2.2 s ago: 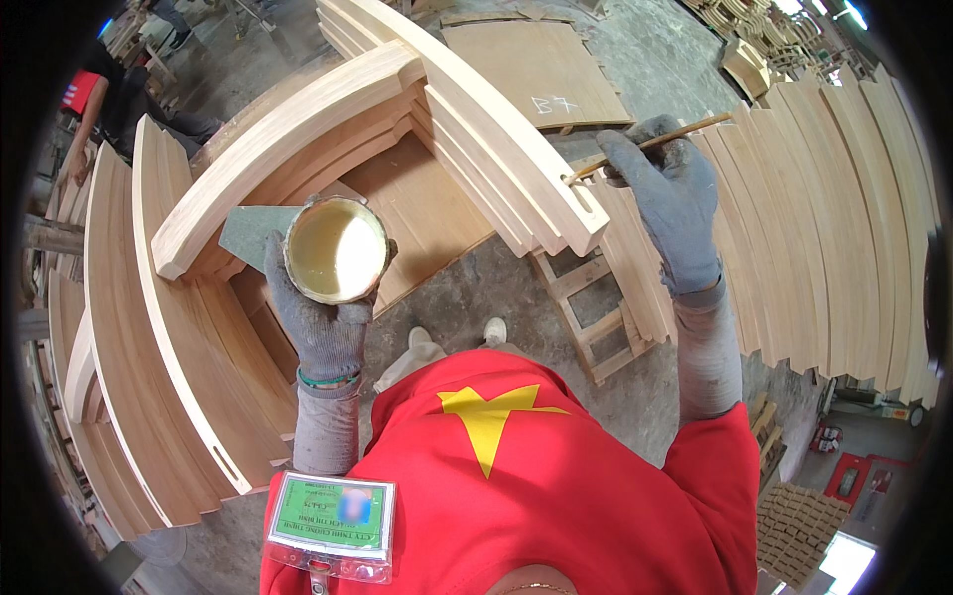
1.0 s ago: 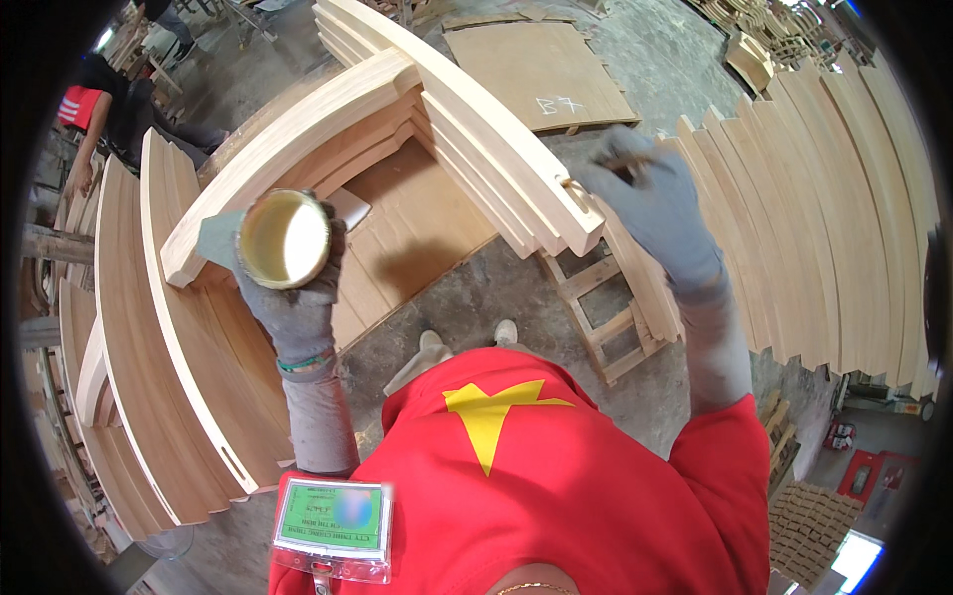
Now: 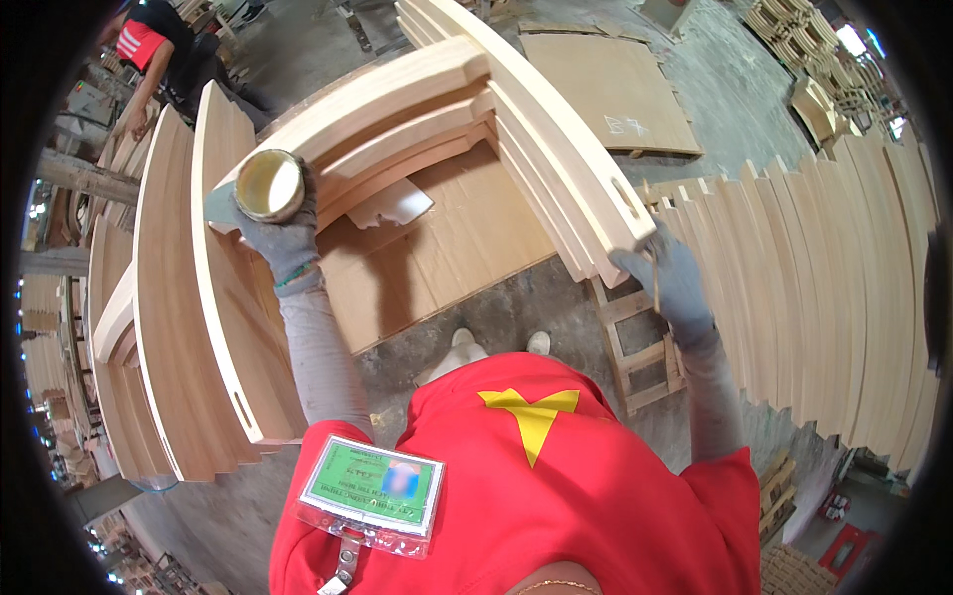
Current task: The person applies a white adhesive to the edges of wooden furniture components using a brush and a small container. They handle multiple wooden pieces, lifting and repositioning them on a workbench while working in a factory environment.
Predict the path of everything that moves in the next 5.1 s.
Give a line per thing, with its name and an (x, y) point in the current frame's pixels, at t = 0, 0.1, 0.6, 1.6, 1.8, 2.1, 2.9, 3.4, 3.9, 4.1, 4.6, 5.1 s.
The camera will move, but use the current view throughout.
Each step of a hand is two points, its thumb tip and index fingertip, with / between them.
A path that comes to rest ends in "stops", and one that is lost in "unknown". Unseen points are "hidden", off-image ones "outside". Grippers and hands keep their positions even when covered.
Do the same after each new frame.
white glue cup: (271, 186) (263, 162) (356, 172) (497, 254) (504, 244) (503, 231) (432, 246) (422, 247) (409, 252) stops
thin wooden glue brush: (655, 238) (629, 220) (726, 215) (652, 316) (640, 324) (623, 347) (691, 236) (683, 212) (668, 197) (654, 203) (641, 192) (641, 211)
gray-green flat scraper: (222, 205) (216, 183) (291, 180) (363, 230) (371, 224) (393, 231) (345, 239) (336, 244) (325, 253) (324, 252) (323, 251) (319, 260)
H-shaped wooden frame: (350, 101) (356, 89) (313, 91) stops
left hand: (234, 195)/(254, 162) (227, 170)/(247, 141) (321, 171)/(367, 140) (520, 281)/(440, 206) (537, 277)/(443, 191) (431, 221)/(474, 183) (452, 266)/(407, 220) (414, 259)/(400, 222) (440, 273)/(384, 230) (441, 271)/(385, 233) (437, 276)/(382, 233) (446, 279)/(385, 232)
right hand: (615, 258)/(632, 225) (590, 222)/(613, 191) (735, 198)/(715, 174) (651, 320)/(666, 303) (631, 328)/(646, 323) (617, 354)/(637, 349) (662, 229)/(663, 230) (651, 208)/(655, 212) (636, 197)/(643, 199) (619, 209)/(627, 209) (611, 201)/(618, 196) (625, 229)/(624, 218)

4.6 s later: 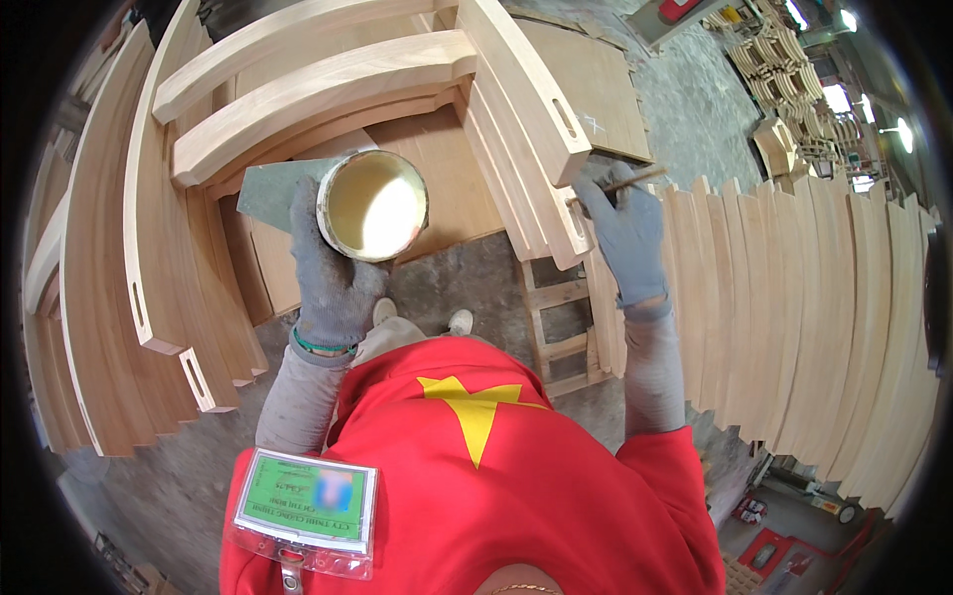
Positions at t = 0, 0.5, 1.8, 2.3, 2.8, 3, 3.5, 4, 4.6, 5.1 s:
white glue cup: (372, 205) (372, 212) (214, 517) (178, 526) (193, 504) (213, 511) (271, 547) (267, 550) stops
thin wooden glue brush: (616, 186) (615, 203) (280, 560) (209, 542) (195, 480) (149, 378) (151, 355) (139, 344) (152, 366) (163, 383)
gray-green flat scraper: (272, 192) (267, 202) (181, 549) (182, 561) (212, 548) (224, 554) (280, 590) (277, 593) outside outside
left hand: (394, 236)/(342, 180) (406, 241)/(348, 179) (180, 542)/(157, 481) (182, 560)/(152, 515) (199, 540)/(169, 493) (216, 525)/(192, 498) (272, 536)/(251, 547) (268, 536)/(250, 553) (273, 528)/(250, 566) (275, 532)/(251, 567)
right hand: (586, 188)/(591, 185) (595, 218)/(596, 207) (289, 560)/(269, 561) (208, 540)/(195, 539) (181, 472)/(177, 466) (132, 374)/(134, 367) (141, 365)/(146, 356) (137, 359)/(139, 348) (156, 386)/(159, 372) (182, 409)/(175, 391)

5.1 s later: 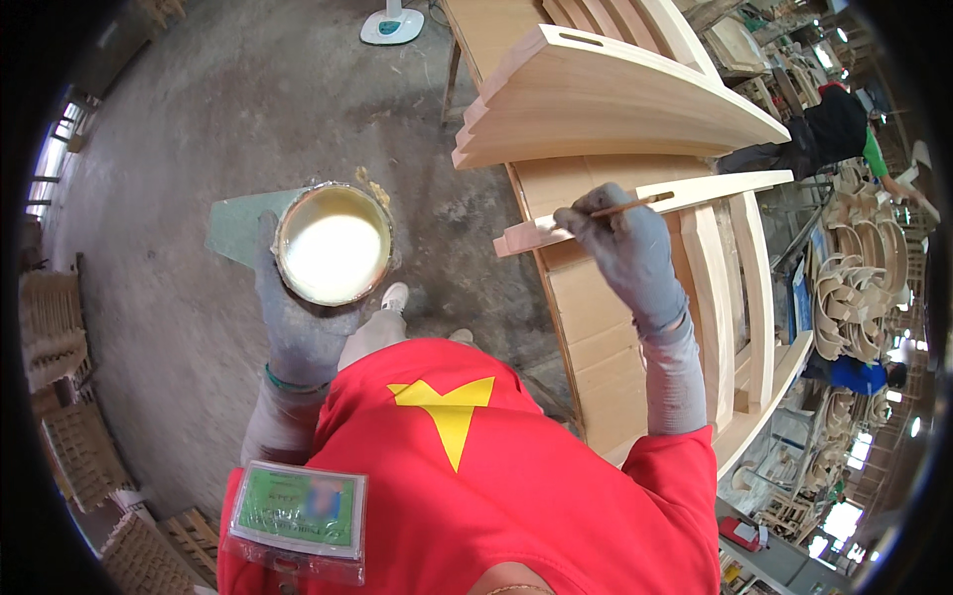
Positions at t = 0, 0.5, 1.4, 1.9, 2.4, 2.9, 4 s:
white glue cup: (332, 245) (317, 252) (320, 233) (473, 213) (468, 206) (344, 54) (438, 230)
thin wooden glue brush: (610, 211) (624, 212) (669, 228) (614, 345) (630, 377) (596, 479) (599, 402)
gray-green flat scraper: (240, 226) (223, 236) (232, 204) (411, 115) (452, 107) outside (370, 187)
left hand: (377, 275)/(310, 203) (370, 285)/(296, 209) (364, 264)/(303, 186) (416, 145)/(496, 165) (430, 127)/(500, 167) (328, 11)/(391, 47) (405, 194)/(463, 196)
right hand: (575, 217)/(590, 214) (608, 209)/(608, 208) (661, 230)/(666, 214) (580, 330)/(624, 319) (599, 391)/(612, 393) (595, 459)/(617, 442) (586, 383)/(611, 383)

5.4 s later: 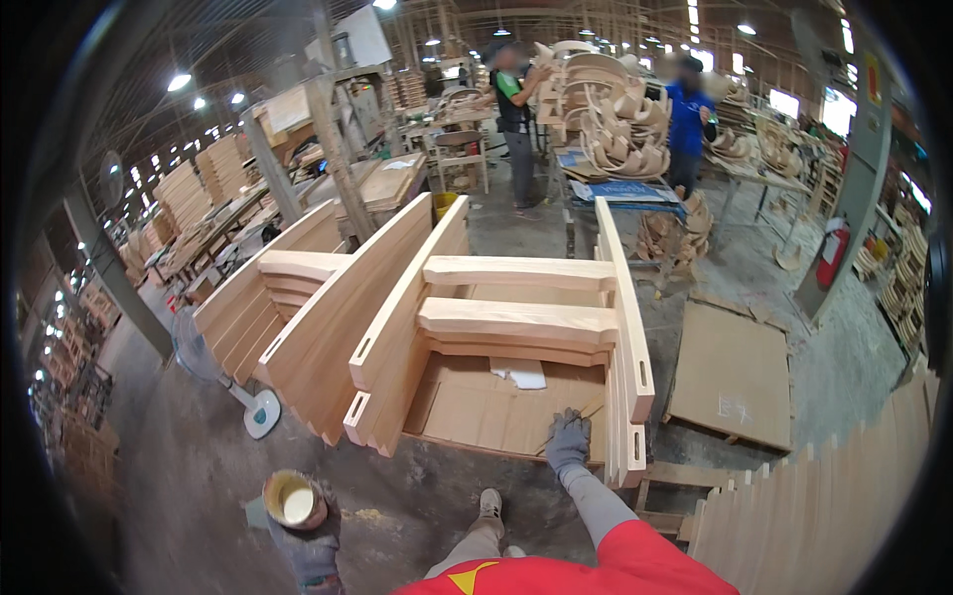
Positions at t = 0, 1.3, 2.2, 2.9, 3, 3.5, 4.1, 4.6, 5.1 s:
white glue cup: (295, 500) (311, 492) (309, 490) (299, 503) (299, 503) (302, 514) (321, 517) (325, 510) (321, 506)
gray-green flat scraper: (258, 512) (271, 501) (268, 502) (260, 516) (261, 517) (264, 527) (280, 527) (282, 518) (278, 515)
left hand: (278, 498)/(287, 482) (282, 489)/(304, 470) (284, 488)/(300, 468) (273, 503)/(291, 480) (276, 504)/(293, 480) (277, 512)/(293, 492) (293, 517)/(312, 496) (296, 511)/(317, 490) (293, 504)/(314, 485)

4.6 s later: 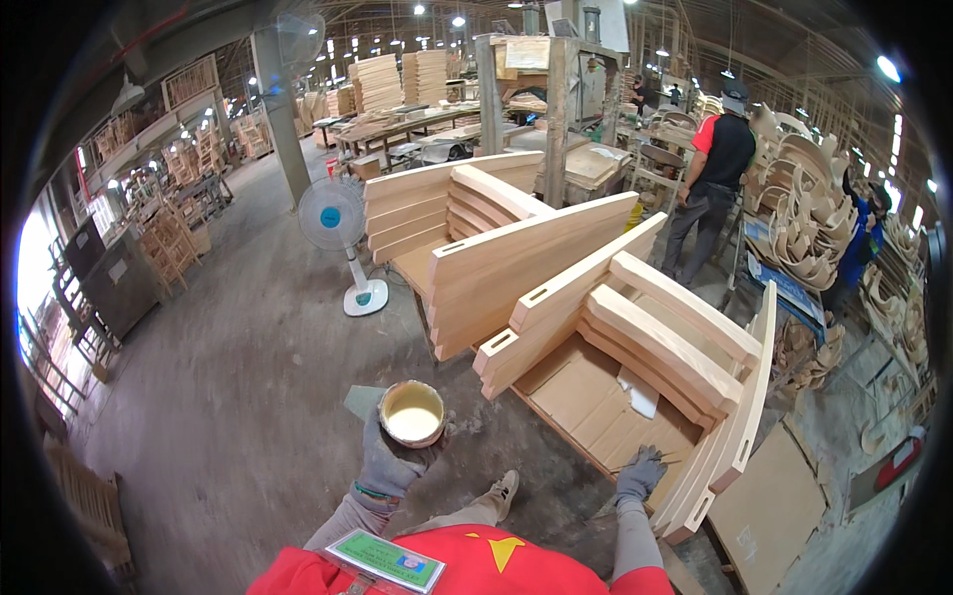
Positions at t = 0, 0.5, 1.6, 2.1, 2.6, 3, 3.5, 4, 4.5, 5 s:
gray-green flat scraper: (363, 400) (364, 396) (364, 400) (364, 405) (366, 406) (367, 404) (370, 400) (374, 401) (372, 401) (383, 404)
left hand: (383, 401)/(417, 393) (388, 394)/(421, 388) (385, 398)/(417, 391) (383, 403)/(413, 398) (392, 406)/(417, 399) (386, 403)/(416, 394) (391, 397)/(430, 394) (393, 398)/(427, 395) (393, 401)/(421, 398) (404, 405)/(441, 408)

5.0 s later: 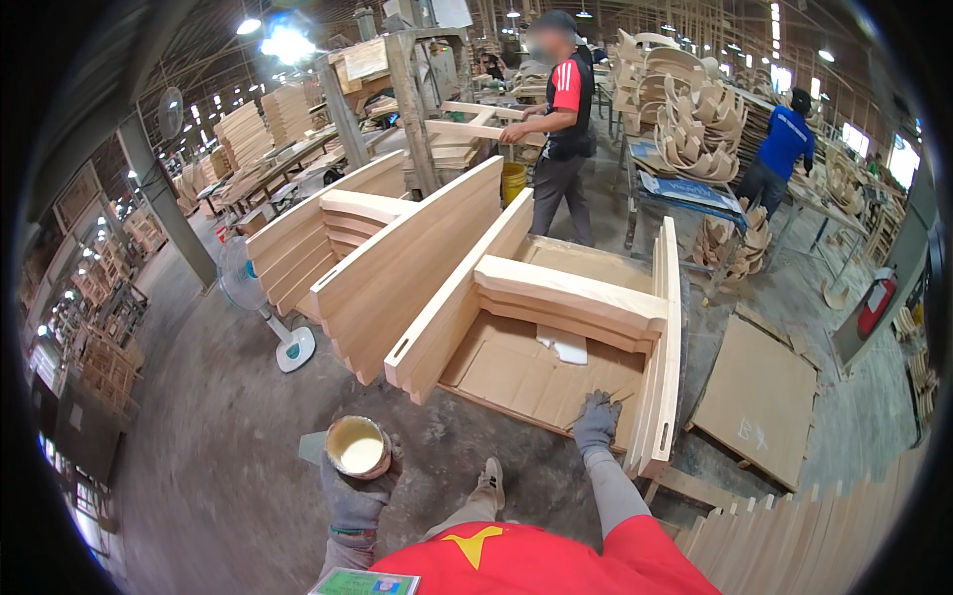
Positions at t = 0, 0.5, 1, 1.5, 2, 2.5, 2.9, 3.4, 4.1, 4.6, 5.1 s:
white glue cup: (357, 448) (360, 447) (361, 442) (357, 443) (358, 441) (357, 442) (361, 441) (359, 442) (360, 428) (345, 418) (415, 407)
left hand: (331, 440)/(365, 431) (332, 440)/(367, 427) (333, 432)/(364, 422) (332, 434)/(355, 420) (335, 434)/(361, 423) (331, 429)/(361, 421) (341, 428)/(366, 419) (339, 428)/(363, 421) (344, 407)/(359, 408) (338, 399)/(351, 399) (416, 390)/(423, 387)

